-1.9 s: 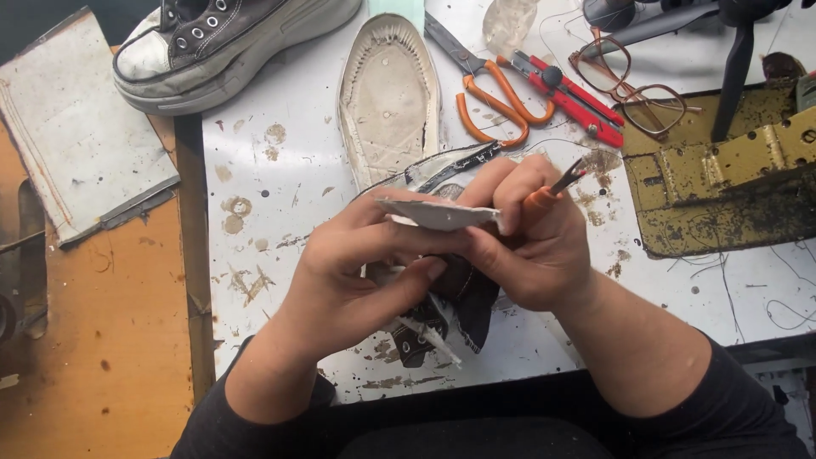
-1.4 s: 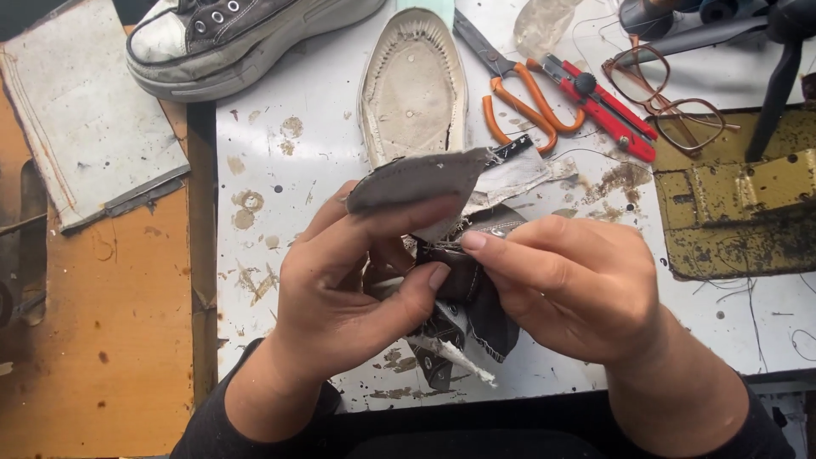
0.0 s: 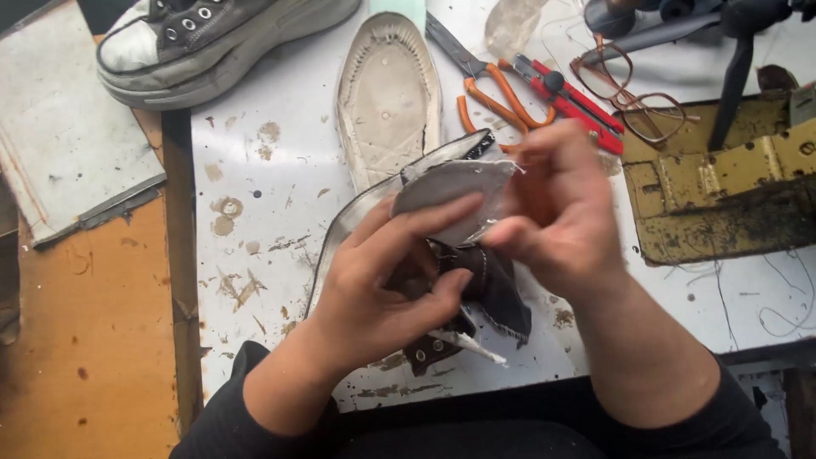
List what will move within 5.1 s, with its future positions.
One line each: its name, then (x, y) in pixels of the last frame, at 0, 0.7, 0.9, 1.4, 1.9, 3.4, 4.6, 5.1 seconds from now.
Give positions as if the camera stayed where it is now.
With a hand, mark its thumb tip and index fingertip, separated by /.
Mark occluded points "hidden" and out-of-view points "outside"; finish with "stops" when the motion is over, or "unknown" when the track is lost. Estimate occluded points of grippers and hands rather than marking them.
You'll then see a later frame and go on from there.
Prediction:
black canvas shoe upper: (462, 274) (465, 279) (468, 277) (460, 259) (460, 253) (425, 245) stops
white rubber toe cap: (453, 194) (483, 204) (482, 200) (442, 175) (406, 153) (371, 138) (377, 140) (378, 137)
orange-handled pick tool: hidden (571, 178) (561, 162) (530, 103) (521, 176) stops
red utility knife: (570, 103) (570, 103) (570, 103) (570, 103) (555, 87) (411, 202) (409, 208) (415, 211)
left hand: (464, 270)/(470, 207) (468, 280)/(414, 216) (463, 275)/(402, 232) (439, 252)/(443, 200) (417, 233)/(411, 171) (405, 220)/(372, 146) (411, 235)/(372, 142) (416, 241)/(371, 141)
right hand: (502, 235)/(530, 173) (475, 225)/(513, 219) (479, 219)/(524, 207) (528, 130)/(521, 131) (546, 101)/(564, 71) (448, 202)/(432, 178) (446, 210)/(433, 182) (450, 205)/(439, 187)

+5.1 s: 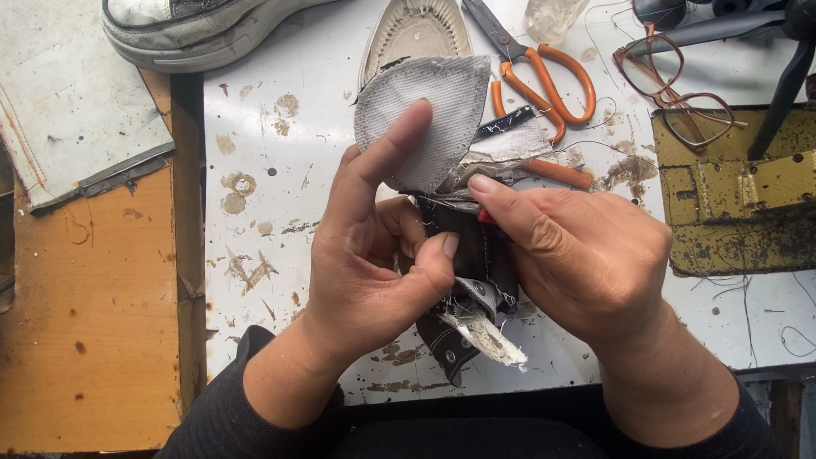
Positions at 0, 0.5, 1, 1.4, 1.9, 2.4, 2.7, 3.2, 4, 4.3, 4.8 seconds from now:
black canvas shoe upper: (465, 249) (465, 247) (479, 268) (481, 261) (488, 279) (486, 271) (483, 256) (467, 250) (471, 245) stops
white rubber toe cap: (421, 120) (413, 115) (503, 169) (506, 198) (533, 177) (503, 162) (461, 133) (431, 110) stops
red utility knife: (487, 215) (478, 215) (627, 182) (641, 211) (667, 155) (612, 155) (599, 179) (505, 198) (497, 198) (497, 199) (521, 211)
left hand: (453, 239)/(412, 124) (445, 234)/(411, 138) (445, 258)/(475, 164) (521, 270)/(441, 232) (499, 270)/(477, 264) (475, 249)/(509, 208) (462, 233)/(465, 156) (450, 225)/(435, 134) (457, 223)/(437, 128) (460, 227)/(438, 128) (459, 232)/(428, 138)
right hand: (492, 201)/(486, 182) (502, 204)/(483, 183) (534, 234)/(586, 197) (519, 241)/(583, 214) (558, 178)/(600, 146) (532, 177)/(570, 136) (568, 198)/(620, 160) (510, 218)/(506, 174) (500, 205)/(499, 174) (505, 202)/(500, 176) (510, 217)/(522, 183)

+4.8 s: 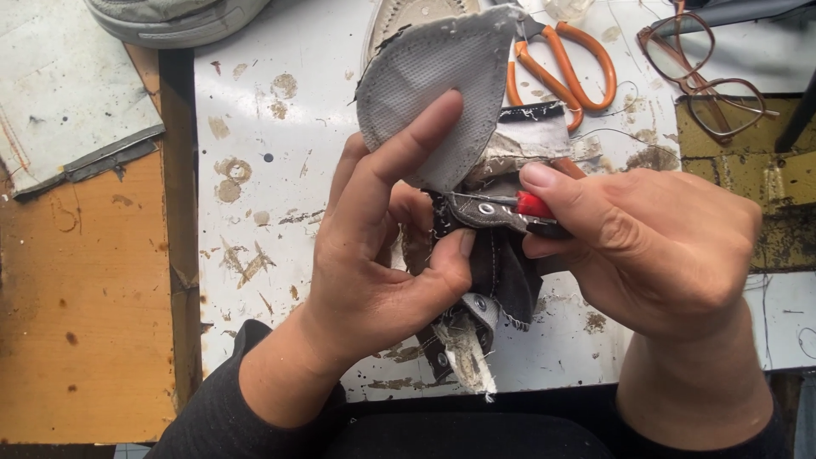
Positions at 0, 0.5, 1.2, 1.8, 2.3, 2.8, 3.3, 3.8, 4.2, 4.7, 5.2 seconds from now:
black canvas shoe upper: (482, 249) (486, 250) (484, 249) (487, 246) (483, 257) (493, 273) (493, 252) (450, 214) (430, 210) (430, 210) (436, 190)
white rubber toe cap: (433, 94) (433, 93) (426, 89) (430, 88) (471, 108) (504, 157) outside (530, 69) stops
red utility knife: (535, 207) (521, 207) (526, 210) (518, 206) (637, 157) (628, 145) (805, 119) (613, 118) (624, 85) (647, 92) (647, 92)
left hand: (466, 227)/(435, 124) (458, 220)/(442, 145) (458, 228)/(431, 137) (460, 226)/(439, 127) (461, 251)/(468, 120) (520, 249)/(437, 109) (492, 252)/(484, 156) (407, 175)/(407, 129) (329, 97)/(331, 82) (293, 67)/(319, 96) (401, 165)/(371, 169)
right hand: (523, 213)/(538, 176) (517, 207)/(523, 181) (521, 225)/(530, 178) (515, 210)/(523, 179) (600, 245)/(648, 139) (524, 187)/(566, 154) outside (577, 121)/(597, 88) (607, 103)/(655, 59) (531, 147)/(517, 147) (535, 181)/(485, 149)

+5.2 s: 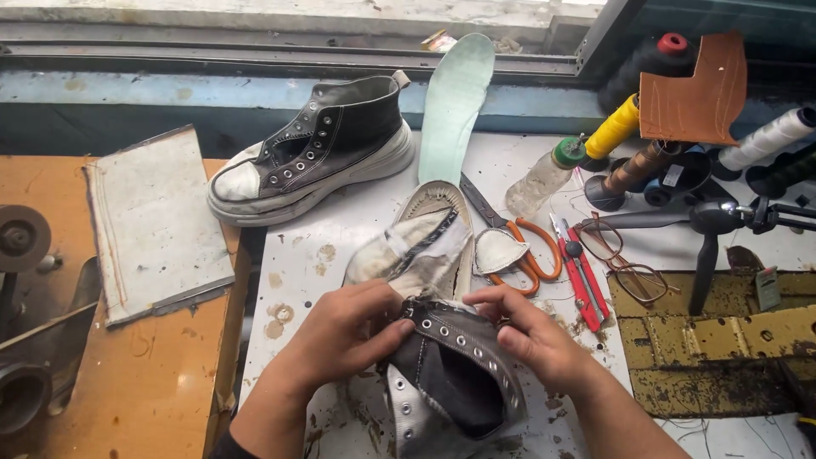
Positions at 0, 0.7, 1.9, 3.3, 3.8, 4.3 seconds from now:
left hand: (410, 324)/(390, 325) (362, 261)/(366, 262) (373, 270)/(370, 272) (370, 268)/(376, 272) (360, 276)/(366, 272) (355, 284)/(363, 287)
right hand: (499, 341)/(468, 309) (483, 359)/(496, 361) (503, 364)/(521, 363) unknown

